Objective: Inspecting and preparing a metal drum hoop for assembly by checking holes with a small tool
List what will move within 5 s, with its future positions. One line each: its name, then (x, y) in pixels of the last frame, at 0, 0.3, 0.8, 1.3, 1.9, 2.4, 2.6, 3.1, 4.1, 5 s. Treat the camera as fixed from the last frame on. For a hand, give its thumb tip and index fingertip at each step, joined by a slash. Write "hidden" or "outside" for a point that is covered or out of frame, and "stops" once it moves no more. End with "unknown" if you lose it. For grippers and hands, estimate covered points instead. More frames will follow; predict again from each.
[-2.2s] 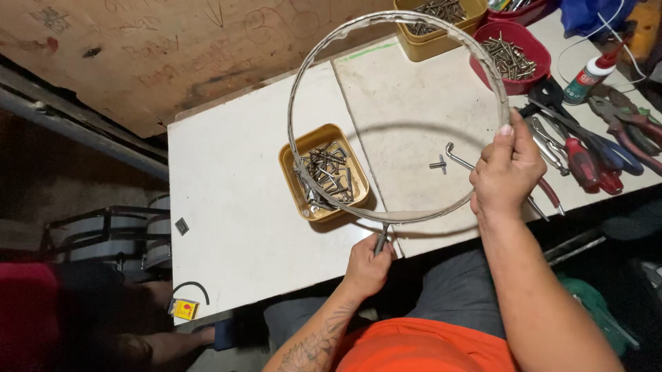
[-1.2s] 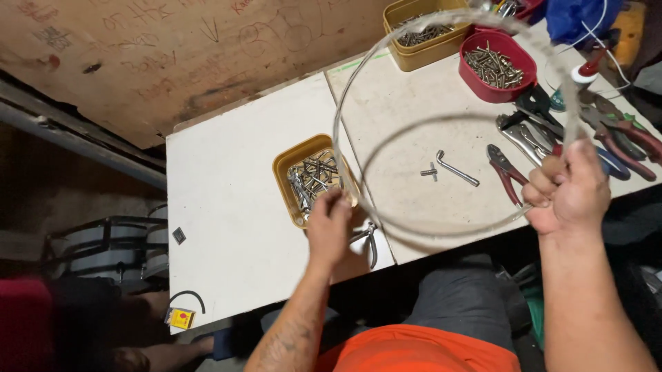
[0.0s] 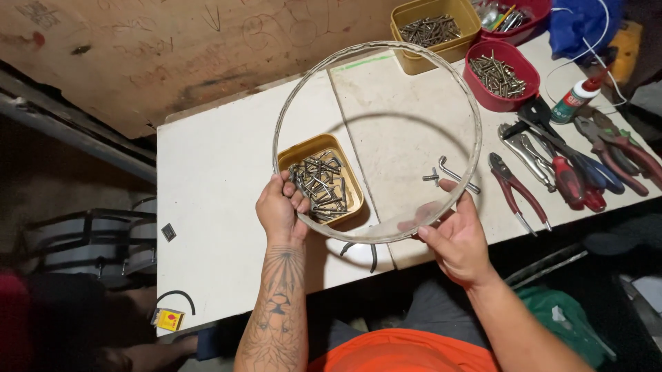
metal drum hoop: (378, 142) (380, 144) (379, 154) (378, 141) (380, 132) (373, 185) (369, 179) (366, 174) (360, 161) (367, 187)
left hand: (276, 176)/(288, 173) (281, 179)/(290, 178) (283, 183)/(293, 180) (277, 180)/(289, 177) (283, 188)/(294, 183) (268, 181)/(285, 185) (268, 187)/(283, 190) (265, 189)/(281, 190) (255, 185)/(270, 183) (268, 185)/(281, 185)
right hand: (419, 233)/(443, 183) (415, 241)/(442, 186) (412, 253)/(436, 191) (403, 251)/(416, 204) (411, 233)/(417, 201) (476, 205)/(456, 177) (466, 206)/(456, 176) (466, 204)/(455, 174) (458, 213)/(461, 180) (468, 214)/(459, 181)

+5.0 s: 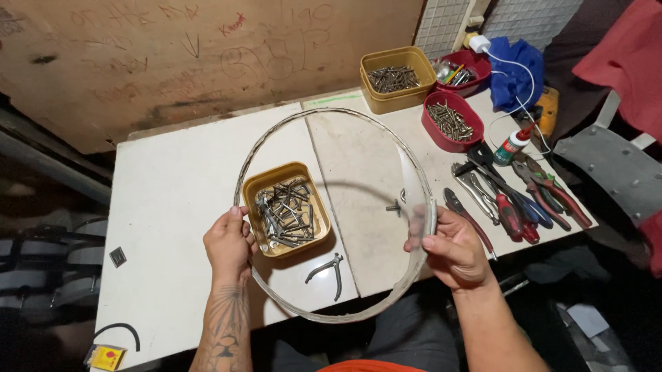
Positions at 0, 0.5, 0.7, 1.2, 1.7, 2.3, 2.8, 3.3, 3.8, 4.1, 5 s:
metal drum hoop: (334, 214) (339, 212) (344, 212) (358, 225) (356, 240) (349, 212) (350, 209) (350, 208) (351, 193) (354, 196) (351, 204)
left hand: (235, 208)/(248, 209) (241, 200)/(253, 203) (248, 198)/(260, 201) (257, 195)/(267, 196) (261, 197)/(271, 199) (255, 193)/(267, 195) (255, 196)/(266, 198) (255, 194)/(266, 196) (253, 193)/(267, 195) (256, 194)/(269, 196) (254, 199)/(269, 202)
right hand: (426, 242)/(418, 211) (430, 240)/(429, 205) (434, 241)/(429, 202) (455, 228)/(444, 195) (454, 249)/(450, 202) (448, 240)/(447, 199) (437, 242)/(446, 195) (441, 246)/(446, 201) (430, 239)/(435, 213) (435, 240)/(433, 212) (435, 244)/(429, 223)

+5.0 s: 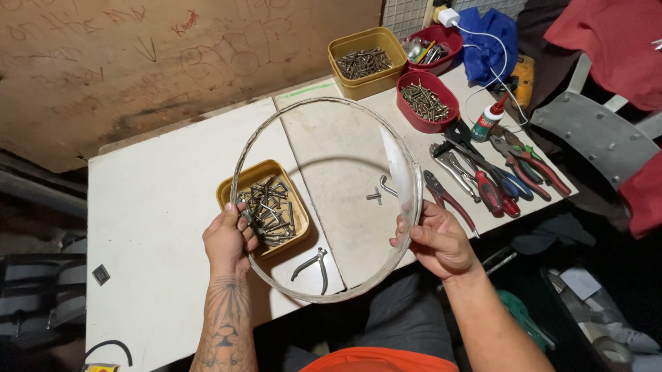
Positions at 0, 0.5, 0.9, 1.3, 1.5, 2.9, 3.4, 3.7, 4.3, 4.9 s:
metal drum hoop: (326, 198) (314, 170) (317, 187) (361, 195) (424, 160) (428, 141) (428, 146) (418, 150) (417, 144) (409, 150)
small gray-handled nippers: (316, 263) (316, 263) (316, 263) (316, 263) (316, 263) (351, 264) (349, 262) (346, 258) (346, 256) (338, 247)
left hand: (229, 203)/(245, 204) (217, 211)/(237, 209) (210, 205)/(229, 205) (251, 176)/(256, 167) (256, 211)/(253, 205) (355, 280)/(365, 262) (359, 277)/(365, 274) (350, 277)/(361, 268) (347, 275)/(358, 269) (339, 264)/(349, 260)
right hand: (411, 231)/(405, 210) (395, 228)/(398, 203) (428, 215)/(412, 200) (456, 152)/(445, 143) (527, 156)/(516, 154) (539, 170)/(526, 171) (541, 190)/(526, 185) (529, 197)/(515, 192) (521, 175)/(509, 173) (517, 191)/(505, 188)

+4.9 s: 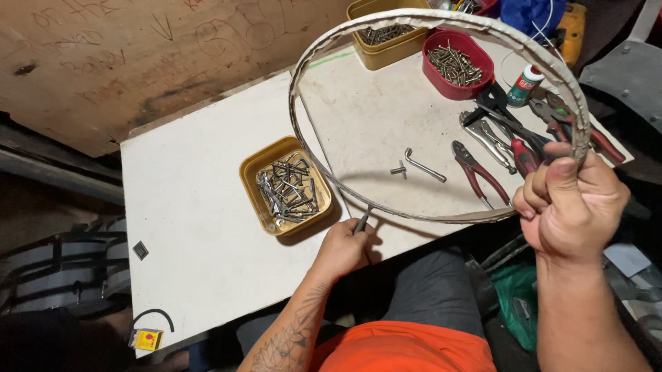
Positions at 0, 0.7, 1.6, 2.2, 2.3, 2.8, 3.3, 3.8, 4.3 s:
metal drum hoop: (439, 116) (452, 110) (449, 115) (460, 111) (461, 110) (465, 111) (466, 111) (462, 115) (465, 109)
small gray-handled nippers: (363, 221) (364, 227) (356, 221) (359, 226) (359, 225) (356, 226) (350, 218) (350, 215) (352, 221)
left hand: (364, 238)/(374, 235) (365, 244)/(376, 239) (360, 234)/(365, 238) (358, 242)/(368, 238) (360, 240)/(371, 235) (352, 246)/(365, 234) (349, 234)/(360, 222) (348, 227)/(345, 236) (351, 232)/(352, 238)
right hand: (564, 155)/(549, 154) (571, 137)/(561, 137) (572, 151)/(558, 149) (583, 129)/(567, 132) (585, 132)/(568, 136) (592, 139)/(580, 143) (594, 143)/(580, 146) (587, 154)/(571, 153) (587, 123)/(573, 127)

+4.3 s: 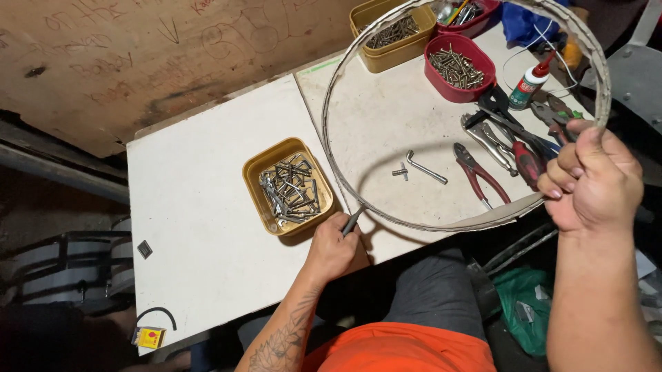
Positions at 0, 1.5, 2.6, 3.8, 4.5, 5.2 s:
metal drum hoop: (465, 111) (483, 114) (479, 117) (475, 148) (392, 159) (387, 172)
left hand: (353, 232)/(353, 238) (350, 228)/(360, 223) (356, 231)/(366, 223) (347, 183)/(349, 177) (285, 155)/(295, 158) (284, 163)/(282, 152)
right hand: (587, 124)/(573, 129) (607, 145)/(589, 150) (601, 137)/(586, 142) (596, 152)/(578, 150) (491, 212)/(493, 155) (477, 229)/(482, 160)

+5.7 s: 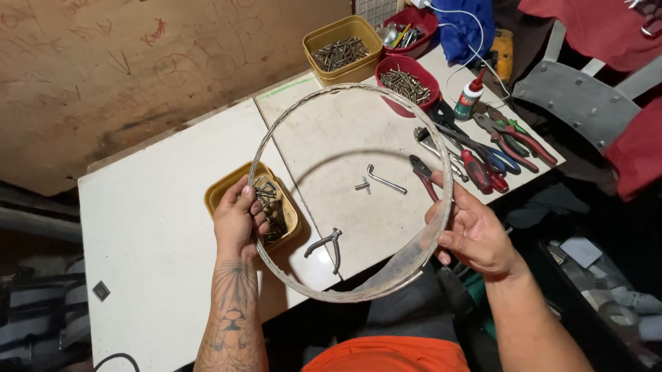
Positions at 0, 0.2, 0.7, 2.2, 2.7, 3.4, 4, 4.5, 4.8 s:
metal drum hoop: (351, 192) (352, 185) (337, 155) (343, 215) (349, 227) (348, 218) (330, 196) (332, 197) (340, 191)
left hand: (248, 186)/(247, 177) (246, 188)/(246, 180) (241, 204)/(241, 201) (241, 203)/(245, 200) (243, 205)/(248, 200) (244, 203)/(248, 200) (222, 199)/(227, 193) (225, 197)/(231, 196) (229, 196)/(237, 191)
right hand: (437, 240)/(435, 173) (446, 230)/(443, 169) (411, 234)/(424, 181) (441, 211)/(430, 173) (442, 199)/(426, 163) (433, 209)/(425, 157) (434, 210)/(425, 179) (433, 219)/(422, 174) (446, 209)/(436, 171)

